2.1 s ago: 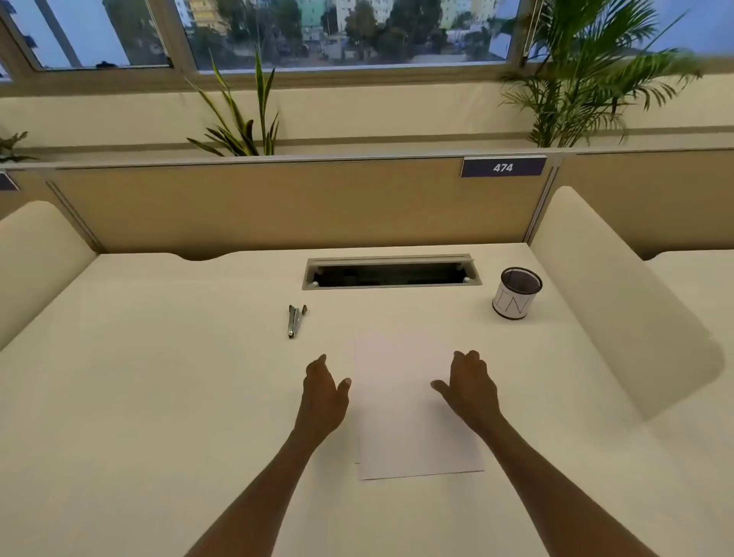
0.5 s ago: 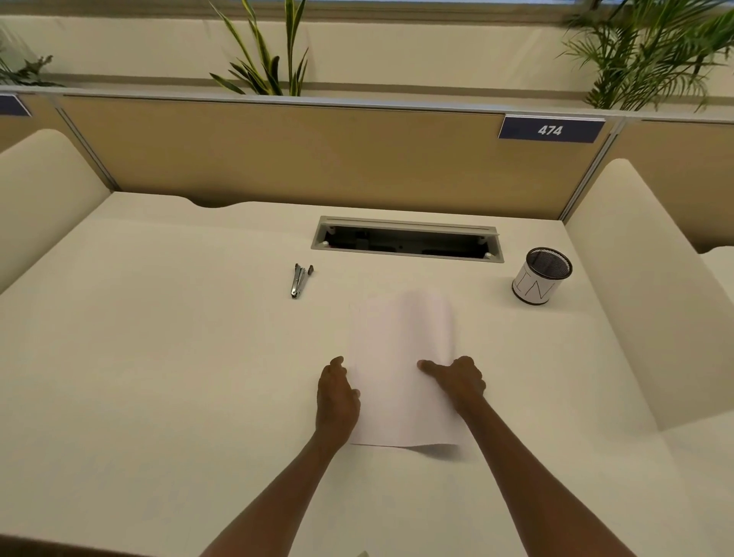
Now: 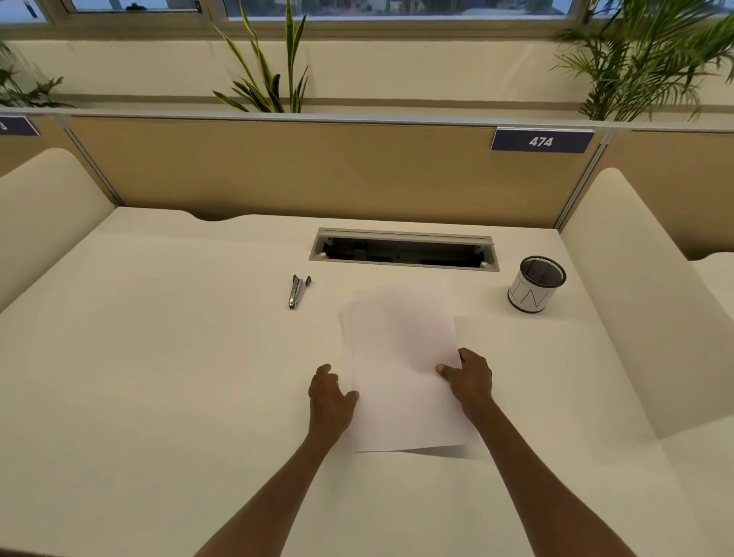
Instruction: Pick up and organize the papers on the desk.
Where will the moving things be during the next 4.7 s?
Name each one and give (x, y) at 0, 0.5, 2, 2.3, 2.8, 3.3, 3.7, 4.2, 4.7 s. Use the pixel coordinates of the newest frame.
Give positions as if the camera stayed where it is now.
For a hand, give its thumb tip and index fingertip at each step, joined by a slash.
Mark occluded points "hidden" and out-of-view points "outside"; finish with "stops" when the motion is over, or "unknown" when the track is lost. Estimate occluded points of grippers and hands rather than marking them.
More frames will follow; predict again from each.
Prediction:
stack of white paper sheets: (405, 368) (411, 333) (417, 277) (411, 315) (404, 314) (398, 311) (381, 328) (354, 337) (315, 340)
left hand: (356, 397)/(333, 379) (357, 343)/(355, 347) (364, 292)/(363, 293) (362, 310)/(353, 305) (353, 319)/(354, 324) (352, 321)/(351, 329) (330, 333)/(332, 339) (292, 301)/(265, 287) (282, 253)/(287, 246)
right hand: (437, 370)/(454, 374) (450, 345)/(452, 334) (451, 291)/(457, 280) (441, 303)/(458, 292) (435, 313)/(446, 299) (438, 302)/(445, 295) (423, 288)/(424, 297) (386, 295)/(388, 309) (342, 287)/(342, 299)

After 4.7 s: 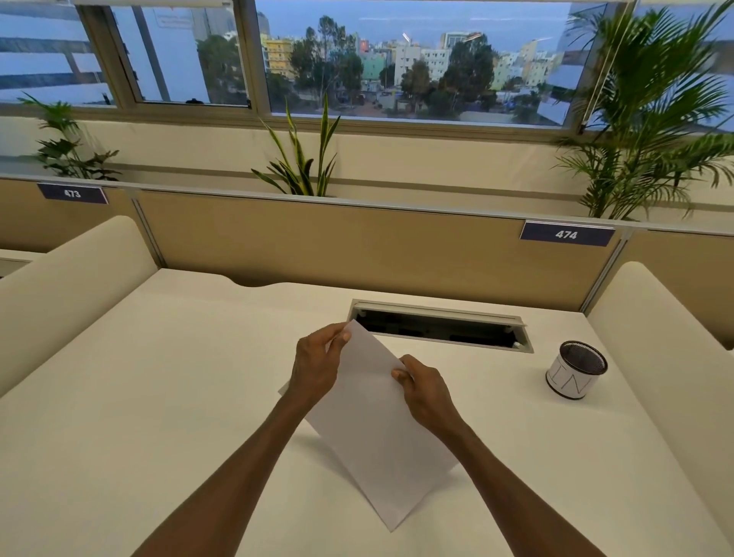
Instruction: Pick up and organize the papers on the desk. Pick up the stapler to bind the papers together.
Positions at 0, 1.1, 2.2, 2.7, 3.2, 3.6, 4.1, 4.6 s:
stack of white paper sheets: (372, 421) (332, 436) (355, 421) (385, 411) (408, 396) (415, 391) (423, 388) (423, 389)
small metal stapler: hidden (331, 360) (396, 335) (428, 322) (449, 325) (454, 320) stops
left hand: (344, 331)/(347, 323) (295, 370)/(300, 362) (338, 340)/(342, 344) (386, 327)/(389, 333) (416, 317)/(424, 318) (424, 314)/(433, 318) stops
right hand: (397, 366)/(396, 378) (331, 362)/(322, 358) (396, 345)/(393, 341) (427, 321)/(423, 330) (433, 331)/(430, 313) (439, 325)/(437, 309) (446, 323)/(443, 304) (446, 325)/(444, 307)

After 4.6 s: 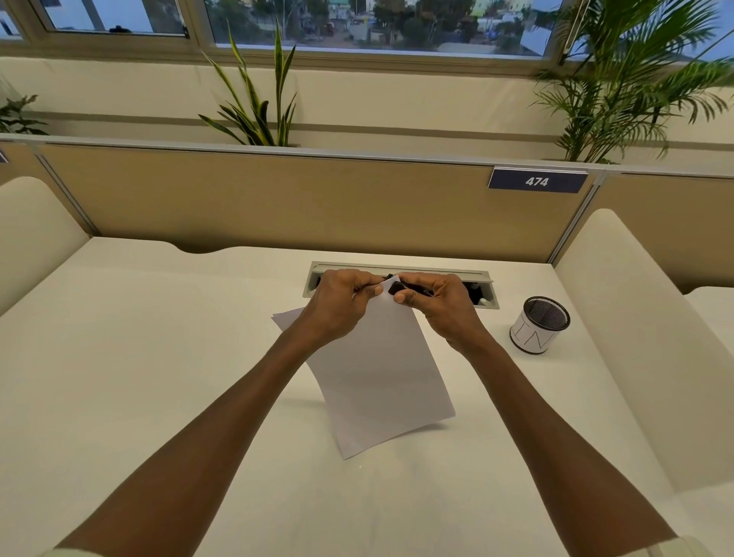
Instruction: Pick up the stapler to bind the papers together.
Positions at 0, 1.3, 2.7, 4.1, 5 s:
small metal stapler: (409, 287) (409, 289) (410, 295) (428, 287) (429, 283)
right hand: (395, 295)/(394, 274) (395, 293)/(392, 277) (391, 309)/(394, 279) (404, 296)/(403, 297) (419, 278)/(425, 280)

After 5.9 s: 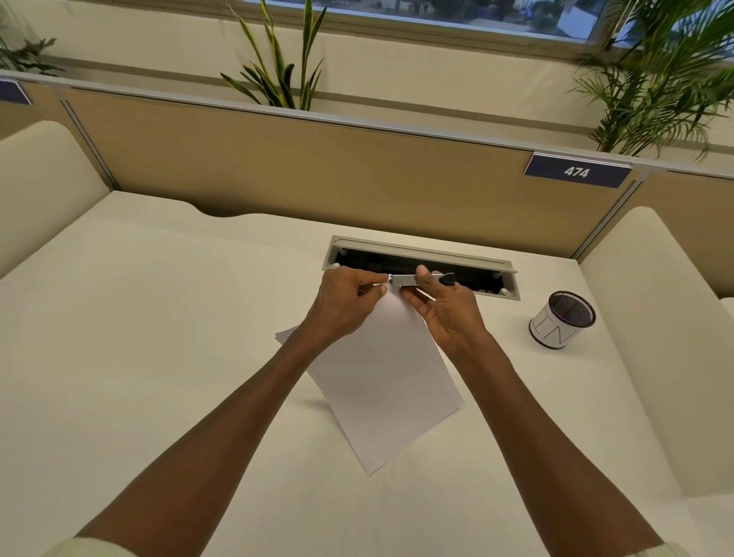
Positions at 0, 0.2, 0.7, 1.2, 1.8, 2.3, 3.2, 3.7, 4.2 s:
stack of white paper sheets: (375, 376) (372, 377) (370, 381) (364, 379) (361, 374) (361, 355) (366, 348) stops
small metal stapler: (421, 280) (417, 282) (415, 283) (417, 281) (421, 272) (429, 274) (405, 266) stops
left hand: (382, 284)/(383, 273) (378, 286)/(377, 276) (373, 287)/(373, 276) (368, 286)/(365, 277) (363, 283)/(363, 273) (366, 269)/(366, 262) (371, 261)/(373, 251) stops
right hand: (417, 272)/(422, 274) (413, 278)/(421, 277) (412, 277)/(414, 278) (412, 293)/(424, 262) (410, 279)/(433, 248) (422, 265)/(425, 243) (388, 280)/(393, 253) (387, 277)/(392, 250) (389, 273)/(392, 250)

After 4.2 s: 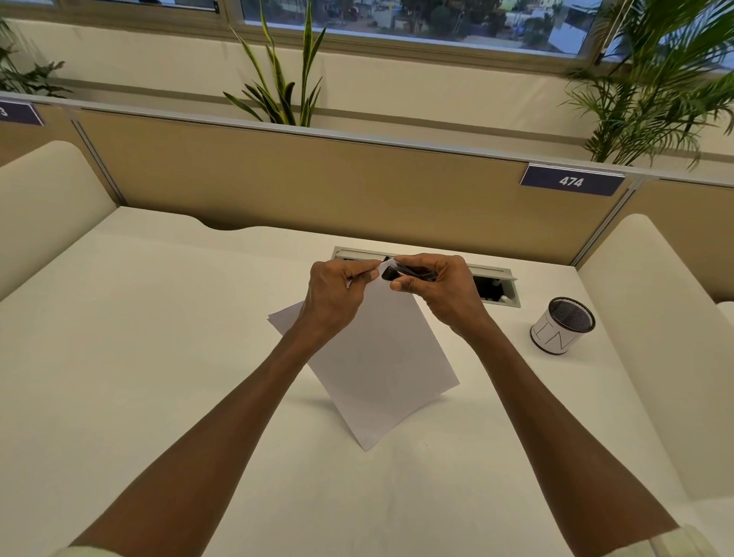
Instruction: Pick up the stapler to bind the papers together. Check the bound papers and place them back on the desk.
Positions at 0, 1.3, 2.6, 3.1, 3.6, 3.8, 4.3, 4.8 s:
stack of white paper sheets: (370, 353) (368, 350) (299, 365) (284, 363) (280, 361) (283, 359) (317, 321) (377, 287)
small metal stapler: (407, 272) (405, 270) (355, 289) (315, 302) (304, 304) stops
left hand: (371, 268)/(374, 258) (373, 266)/(376, 256) (269, 295)/(276, 288) (256, 302)/(263, 296) (259, 298)/(266, 295) (264, 297)/(269, 289) (303, 251)/(307, 241) (333, 211)/(311, 200)
right hand: (392, 281)/(395, 259) (392, 277)/(395, 262) (347, 280)/(360, 285) (311, 296)/(322, 295) (304, 299)/(310, 296) (299, 284)/(311, 294) (329, 281)/(329, 276) (409, 228)/(406, 227)

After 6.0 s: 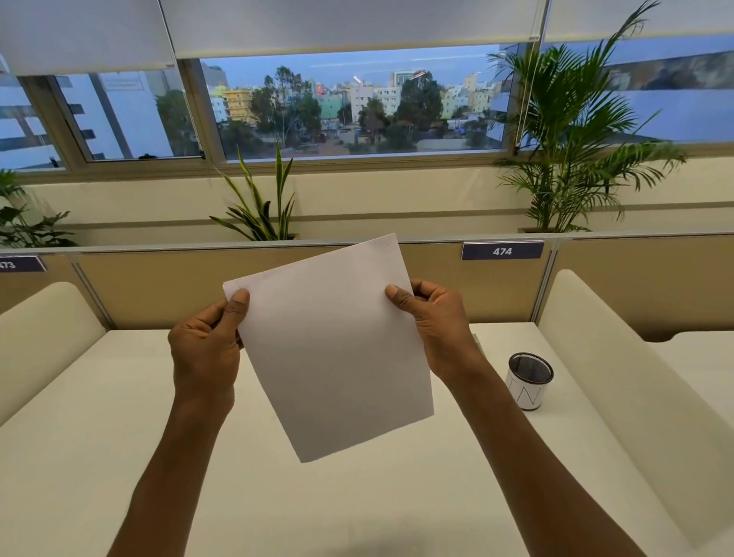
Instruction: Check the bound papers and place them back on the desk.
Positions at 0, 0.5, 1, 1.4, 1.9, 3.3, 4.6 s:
stack of white paper sheets: (338, 342) (350, 337) (385, 330) (363, 334) (370, 337) (357, 297) (317, 317)
left hand: (241, 292)/(253, 294) (342, 315)/(287, 284) (341, 282)/(354, 275) (319, 285)/(341, 282) (298, 277)/(321, 279) (319, 266)/(336, 261) (243, 321)/(259, 331)
right hand: (390, 289)/(388, 288) (387, 278)/(388, 281) (334, 299)/(343, 274) (404, 264)/(437, 248) (426, 274)/(429, 270) (332, 354)/(366, 281) (364, 301)/(361, 289)

